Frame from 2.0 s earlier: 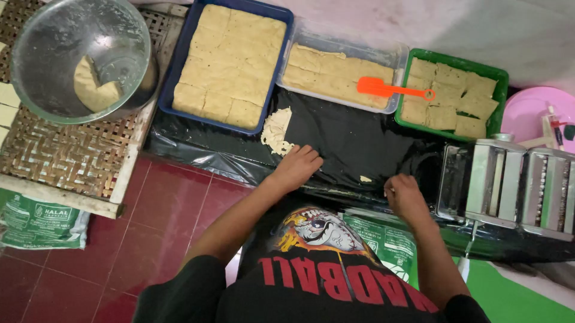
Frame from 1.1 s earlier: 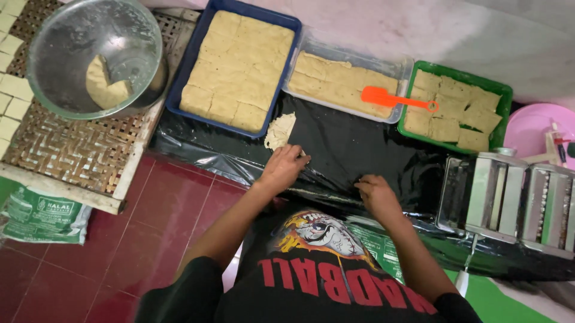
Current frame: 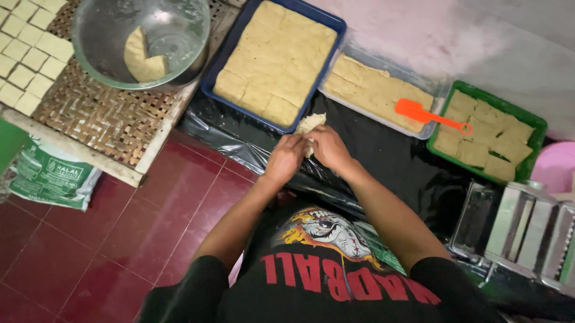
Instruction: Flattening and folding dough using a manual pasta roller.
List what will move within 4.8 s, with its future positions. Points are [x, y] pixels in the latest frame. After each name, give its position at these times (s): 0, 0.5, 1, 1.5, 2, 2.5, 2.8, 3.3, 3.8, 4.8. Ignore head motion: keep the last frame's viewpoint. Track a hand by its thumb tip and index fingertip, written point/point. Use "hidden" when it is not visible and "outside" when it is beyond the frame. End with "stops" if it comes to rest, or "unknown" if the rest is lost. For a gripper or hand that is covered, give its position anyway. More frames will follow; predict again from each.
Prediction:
pale ragged dough piece: [311, 127] [309, 132] [306, 133] [305, 137] [302, 141] [328, 130] [339, 154] [317, 133] [325, 133] [375, 160]
left hand: [304, 150]/[305, 140] [306, 158]/[301, 137] [295, 149]/[294, 128] [291, 149]/[290, 136] [291, 142]/[291, 132] [291, 144]/[290, 133] [295, 146]/[298, 136] [298, 151]/[305, 142] [324, 140]/[319, 127] [371, 162]/[374, 155]
right hand: [314, 140]/[305, 137] [319, 126]/[319, 111] [315, 127]/[314, 118] [309, 134]/[306, 124] [307, 152]/[303, 140] [332, 137]/[333, 129] [343, 164]/[341, 156] [319, 141]/[318, 135] [327, 138]/[331, 127] [372, 166]/[376, 165]

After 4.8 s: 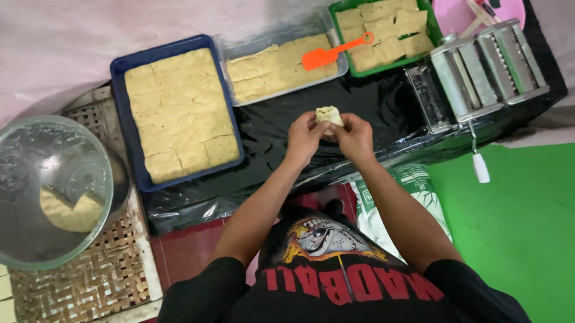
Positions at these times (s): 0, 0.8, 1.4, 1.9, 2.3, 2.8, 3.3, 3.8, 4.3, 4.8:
pale ragged dough piece: [329, 118] [398, 129] [417, 124] [412, 96] [403, 96] [411, 100] [426, 92] [447, 84] [472, 60] [463, 67]
pasta roller crank with white grip: [481, 168] [481, 168] [481, 168] [481, 168] [481, 168] [481, 168] [481, 168] [481, 168] [489, 145] [449, 166]
left hand: [328, 123]/[325, 115] [401, 121]/[401, 119] [422, 109]/[422, 103] [411, 109]/[406, 95] [390, 103]/[396, 97] [406, 103]/[410, 94] [418, 111]/[425, 81] [432, 95]/[446, 74] [467, 60]/[480, 48] [457, 65]/[468, 56]
right hand: [330, 124]/[332, 120] [402, 118]/[402, 115] [417, 125]/[421, 107] [418, 95]/[421, 101] [413, 94]/[424, 77] [422, 95]/[423, 92] [441, 93]/[435, 99] [457, 103]/[462, 86] [495, 131]/[511, 123] [449, 154]/[458, 161]

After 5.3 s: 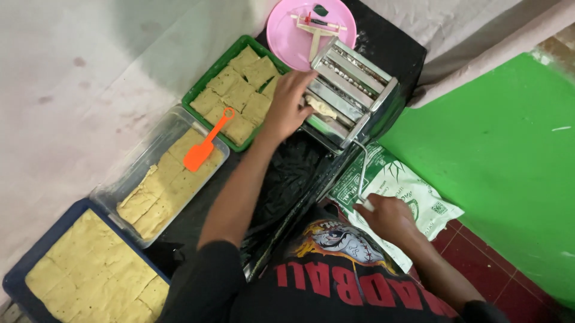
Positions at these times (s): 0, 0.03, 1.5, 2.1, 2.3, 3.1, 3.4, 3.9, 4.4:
pale ragged dough piece: [321, 107] [321, 107] [303, 130] [301, 132] [300, 131] [291, 137] [289, 137] [274, 156] [250, 187]
pasta roller crank with white grip: [368, 205] [371, 204] [406, 179] [375, 161] [360, 193] [391, 136] [359, 192] [422, 117] [413, 134]
left hand: [314, 108]/[314, 73] [309, 109]/[303, 80] [272, 131]/[293, 127] [268, 135]/[290, 129] [265, 138]/[287, 131] [253, 148]/[277, 139] [250, 150]/[275, 141] [233, 166]/[257, 159] [205, 209]/[225, 200]
right hand: [356, 205]/[372, 209] [359, 204]/[375, 208] [388, 179]/[402, 179] [364, 160]/[375, 162] [348, 195]/[361, 195] [381, 134]/[393, 132] [349, 195]/[361, 189] [408, 121]/[426, 119] [340, 150]/[340, 147]

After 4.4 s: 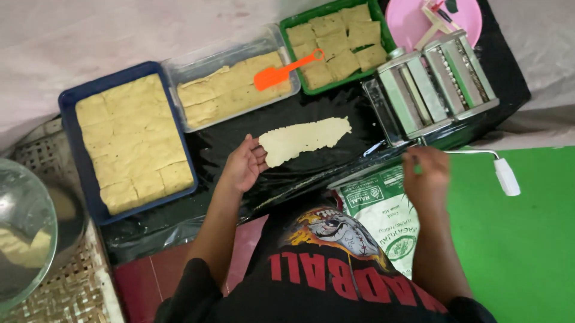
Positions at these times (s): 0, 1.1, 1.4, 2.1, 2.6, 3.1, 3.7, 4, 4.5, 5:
pale ragged dough piece: [303, 139] [288, 145] stops
orange plastic spatula: [286, 70] [286, 70] [286, 70] [286, 70] [286, 70] [286, 70] [286, 70] [286, 70] [262, 78] [258, 66]
left hand: [248, 136]/[269, 139] [267, 173]/[260, 158] [269, 175]/[259, 158] [273, 177]/[260, 159] [276, 176]/[263, 158] [263, 213]/[250, 198] [223, 295]/[213, 281] [223, 281]/[219, 274] [233, 219]/[231, 208] [198, 239]/[194, 229]
right hand: [406, 153]/[408, 150] [365, 122]/[369, 122] [365, 123]/[369, 124] [319, 147]/[317, 137] [328, 151]/[312, 138] [304, 156]/[302, 144] [224, 220]/[229, 220] [256, 105]/[256, 102] [271, 79]/[258, 73] [269, 71]/[272, 68]

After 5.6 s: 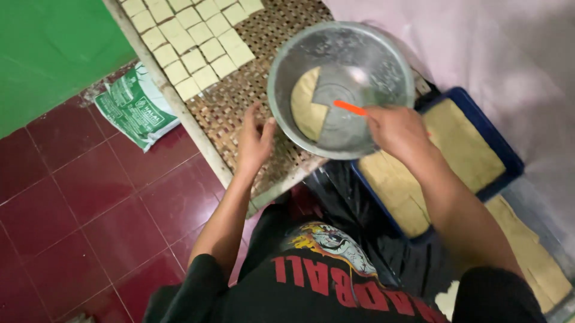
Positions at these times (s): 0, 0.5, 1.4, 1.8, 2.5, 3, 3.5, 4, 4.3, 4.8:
orange plastic spatula: [361, 111] [329, 101] [320, 99] [316, 97] [318, 99] [343, 99] [350, 82] [361, 102] [329, 92] [329, 87]
left hand: [271, 121]/[259, 104] [277, 102]/[272, 92] [276, 100]/[275, 96] [279, 99]/[280, 96] [278, 98]/[276, 86] [280, 101]/[281, 95] [279, 103]/[279, 94] [279, 102]/[280, 96] [280, 100]/[281, 96] [278, 99]/[279, 89]
right hand: [369, 118]/[369, 118] [337, 107]/[338, 109] [326, 109]/[328, 110] [319, 106]/[321, 109] [323, 109]/[322, 110] [355, 110]/[355, 110] [352, 88]/[359, 86] [361, 109]/[363, 107] [330, 102]/[330, 96] [332, 93]/[331, 89]

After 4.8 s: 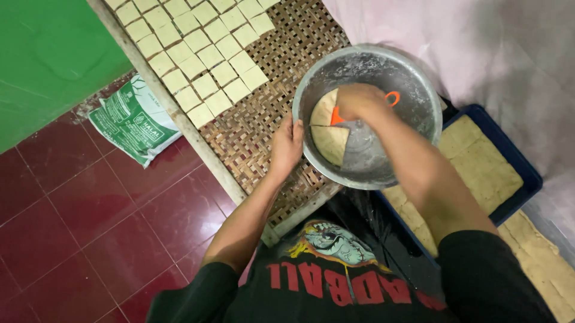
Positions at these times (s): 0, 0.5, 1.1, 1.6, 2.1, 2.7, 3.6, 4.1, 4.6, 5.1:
orange plastic spatula: [354, 109] [372, 85] [369, 87] [374, 84] [361, 79] [349, 85] [362, 121] [386, 126] [385, 150] [446, 238]
yellow dough wedge: [323, 109] [323, 109] [323, 109] [323, 109] [323, 109] [323, 109] [333, 123] [340, 118] [359, 126] [434, 228]
left hand: [299, 121]/[299, 109] [301, 122]/[301, 114] [301, 122]/[301, 117] [300, 121]/[301, 114] [302, 122]/[303, 113] [304, 121]/[306, 114] [314, 121]/[322, 101] [325, 117]/[327, 113] [349, 123]/[355, 121] [425, 217]/[427, 220]
right hand: [353, 112]/[351, 106] [373, 88]/[373, 86] [363, 93]/[367, 90] [373, 83]/[371, 76] [360, 80]/[360, 81] [344, 86]/[345, 88] [364, 126]/[362, 124] [386, 123]/[389, 111] [385, 151]/[385, 147] [447, 239]/[453, 231]

